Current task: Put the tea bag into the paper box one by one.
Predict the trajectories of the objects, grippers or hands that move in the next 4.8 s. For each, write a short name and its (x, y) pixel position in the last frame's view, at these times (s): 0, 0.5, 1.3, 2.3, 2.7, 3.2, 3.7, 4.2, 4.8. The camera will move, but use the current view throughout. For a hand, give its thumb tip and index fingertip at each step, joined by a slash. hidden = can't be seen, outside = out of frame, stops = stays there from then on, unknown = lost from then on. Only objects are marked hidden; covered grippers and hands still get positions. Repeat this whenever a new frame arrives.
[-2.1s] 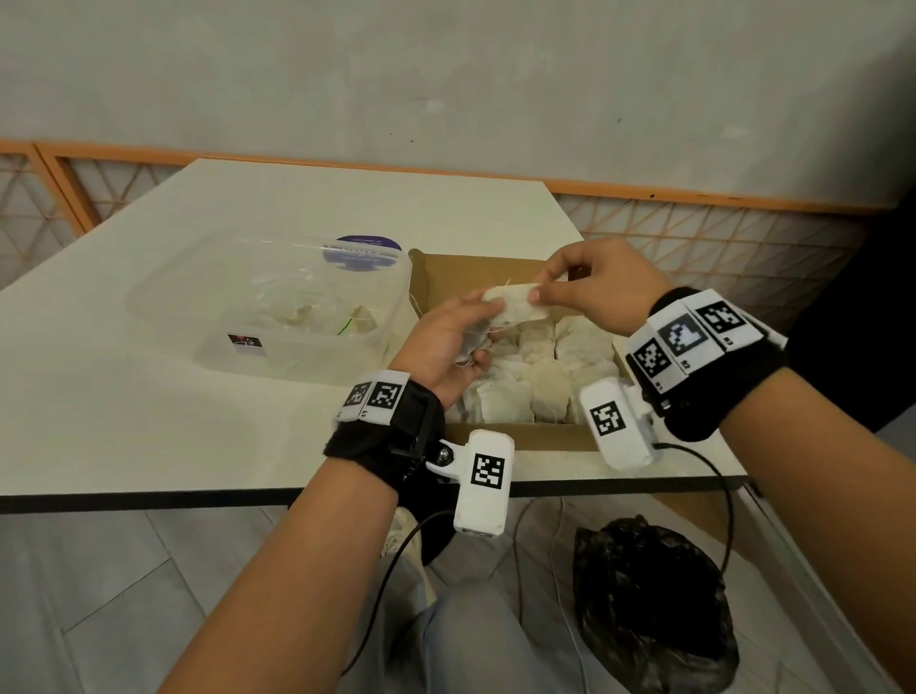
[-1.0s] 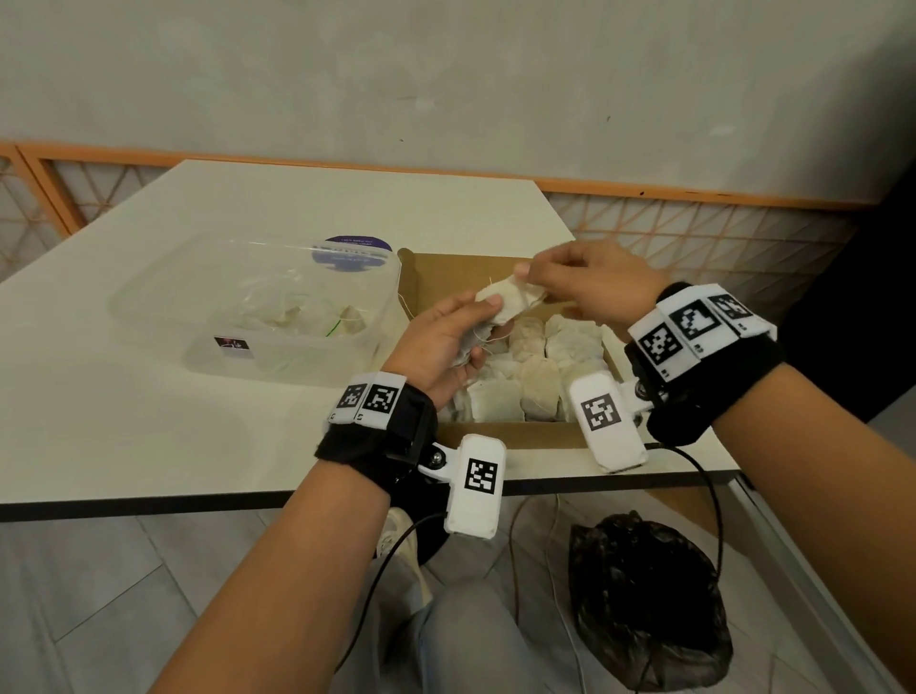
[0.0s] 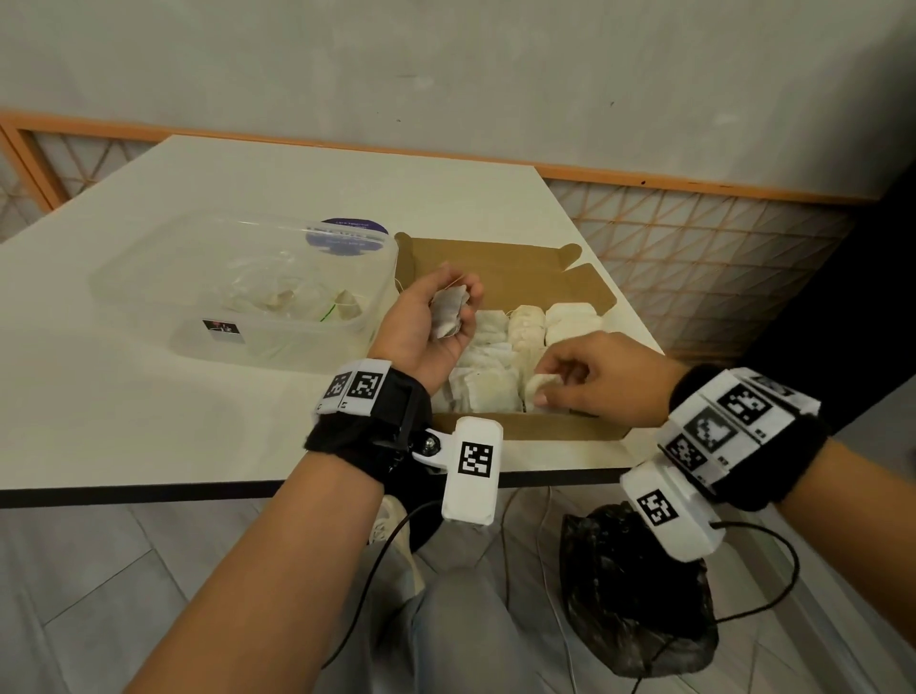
white tea bag: (448, 309) (495, 319) (540, 275) (550, 390) (543, 383) stops
white tea bag: hidden hidden (498, 296) (470, 289) (498, 311) (489, 304) (436, 385) stops
left hand: (457, 267)/(461, 271) (490, 269)/(513, 272) (505, 298)/(506, 288) (477, 283)/(472, 281) (509, 280)/(514, 307) (462, 289)/(465, 282) (408, 333)/(412, 296) (417, 340)/(417, 349) (443, 258)/(452, 257)
right hand: (531, 395)/(537, 381) (497, 325)/(485, 296) (553, 266)/(556, 270) (540, 366)/(537, 365) (497, 313)/(502, 269) (486, 299)/(492, 297) (452, 366)/(448, 335) (543, 428)/(536, 423) (603, 353)/(613, 316)

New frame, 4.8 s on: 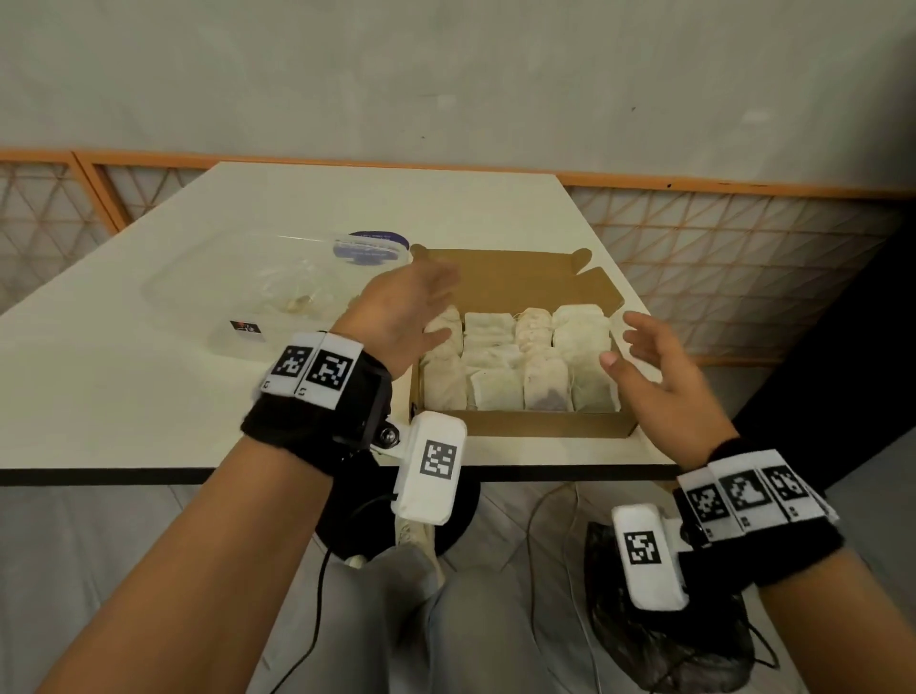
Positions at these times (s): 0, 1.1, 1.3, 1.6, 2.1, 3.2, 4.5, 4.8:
clear plastic bag with green zip: (291, 291) (291, 291) (291, 291) (291, 291) (291, 291) (296, 296) (263, 255) (268, 233)
left hand: (446, 263)/(458, 263) (483, 275)/(499, 292) (510, 264)/(525, 295) (397, 242)/(413, 237) (329, 269)/(338, 266) (307, 259)/(297, 246) (259, 216)/(273, 239) (273, 192)/(280, 210)
right hand: (604, 352)/(615, 316) (619, 366)/(605, 342) (622, 365)/(610, 342) (625, 364)/(609, 341) (463, 283)/(453, 282) (481, 303)/(491, 293) (273, 260)/(286, 224) (278, 219)/(279, 208)

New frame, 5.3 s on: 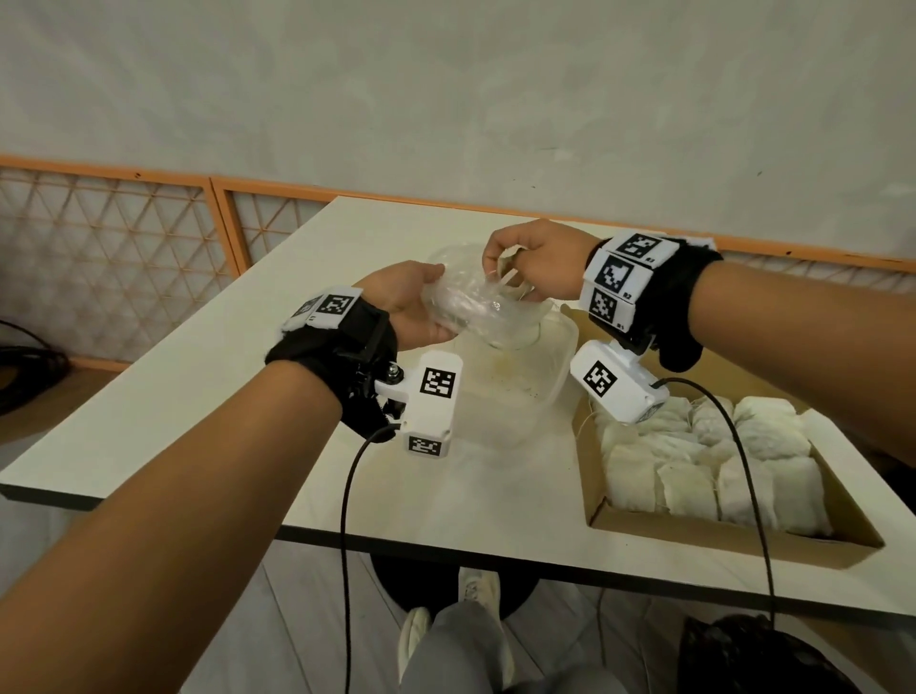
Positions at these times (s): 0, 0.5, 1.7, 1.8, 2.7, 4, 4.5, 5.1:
white tea bag: hidden hidden hidden hidden (659, 350) (737, 387) (790, 467) (751, 486)
white tea bag: hidden hidden hidden hidden hidden (725, 436) (679, 395) (686, 397)
clear plastic bag with green zip: (482, 298) (481, 291) (494, 291) (494, 291) (440, 343) stops
left hand: (442, 272)/(464, 281) (473, 267)/(484, 262) (479, 298)/(494, 292) (472, 305)/(485, 287) (436, 265)/(453, 242) (736, 377)/(755, 399) (651, 354)/(665, 374) (652, 354)/(676, 378)
right hand: (525, 268)/(485, 278) (493, 265)/(465, 259) (475, 294)/(477, 278) (480, 292)/(480, 277) (653, 328)/(644, 322) (779, 393)/(766, 331) (784, 449)/(775, 438) (736, 428)/(715, 386)

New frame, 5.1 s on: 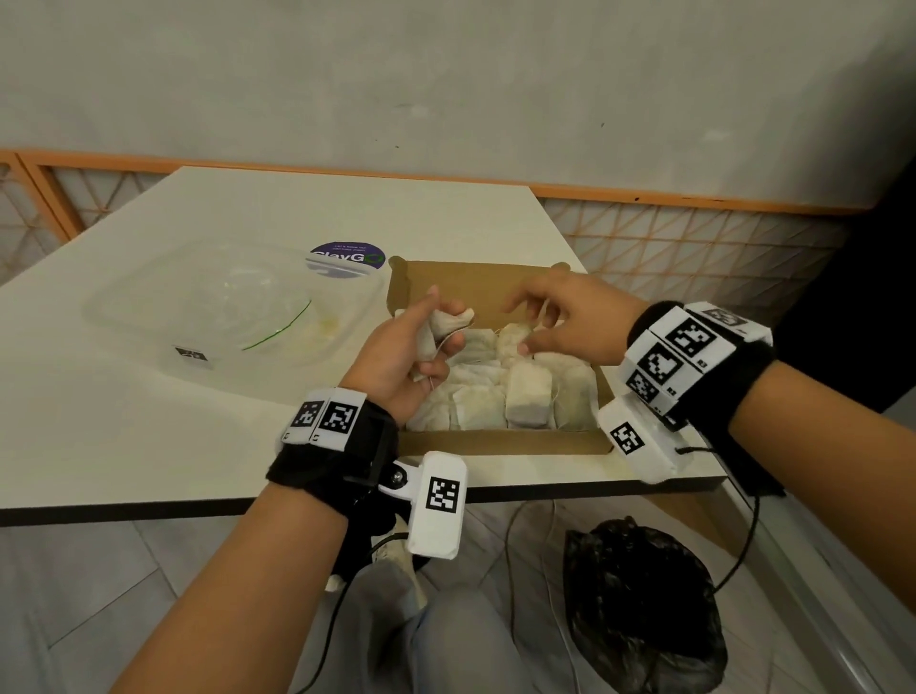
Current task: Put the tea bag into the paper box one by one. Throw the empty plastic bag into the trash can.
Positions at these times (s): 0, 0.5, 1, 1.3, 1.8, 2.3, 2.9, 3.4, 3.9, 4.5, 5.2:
white tea bag: (449, 322) (490, 333) (501, 324) (508, 338) (423, 406) (420, 400) (420, 400) (420, 400) hidden hidden hidden
white tea bag: hidden (430, 328) (426, 327) (384, 317) (344, 334) (403, 324) (471, 321) (508, 331) (426, 384) (423, 397) (403, 390)
left hand: (437, 290)/(459, 309) (479, 311)/(488, 328) (477, 328)/(468, 328) (425, 295)/(429, 296) (375, 294)/(388, 296) (399, 263)/(437, 271) (468, 308)/(469, 300) (445, 278)/(464, 272) (390, 305)/(411, 307) (423, 362)/(415, 387) (344, 341)/(323, 312)
right hand: (517, 348)/(504, 314) (505, 337)/(508, 331) (523, 317)/(524, 315) (504, 323)/(508, 327) (424, 382)/(419, 378) (422, 310)/(435, 303) (484, 352)/(479, 300) (526, 323)/(527, 322) (428, 381)/(428, 379) (432, 380)/(422, 371) (577, 413)/(560, 385)

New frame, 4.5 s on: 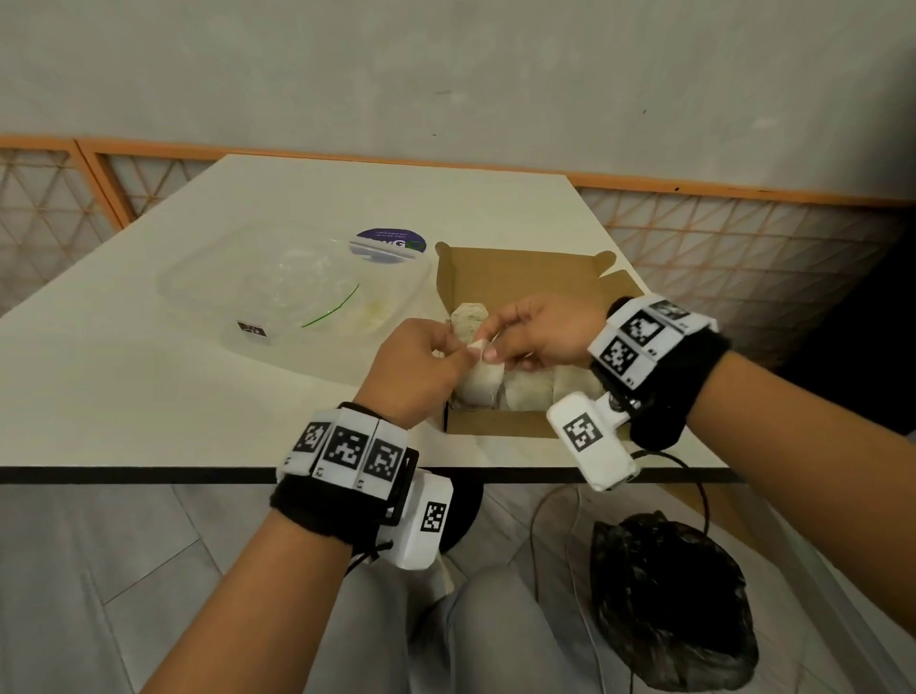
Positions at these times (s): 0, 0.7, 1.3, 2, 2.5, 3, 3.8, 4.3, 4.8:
white tea bag: (481, 376) (462, 366) stops
clear plastic bag with green zip: (305, 285) (305, 285) (305, 285) (305, 285) (305, 285) (326, 279) (389, 249) (395, 243) (619, 276)
clear plastic container: (293, 298) (294, 289) (307, 310) (297, 313) (285, 322) (296, 330) stops
left hand: (477, 344)/(469, 367) (403, 321)/(380, 292) (423, 342)/(431, 325) (411, 357)/(425, 321) (430, 361)/(428, 337) (319, 302)/(308, 286) (357, 177)/(426, 229) (391, 265)/(424, 246) (432, 189)/(449, 146)
right hand: (483, 362)/(475, 353) (628, 398)/(610, 371) (545, 357)/(527, 355) (618, 328)/(627, 297) (612, 339)/(617, 317) (521, 273)/(544, 218) (435, 248)/(410, 216) (371, 286)/(403, 168) (613, 303)/(586, 257)

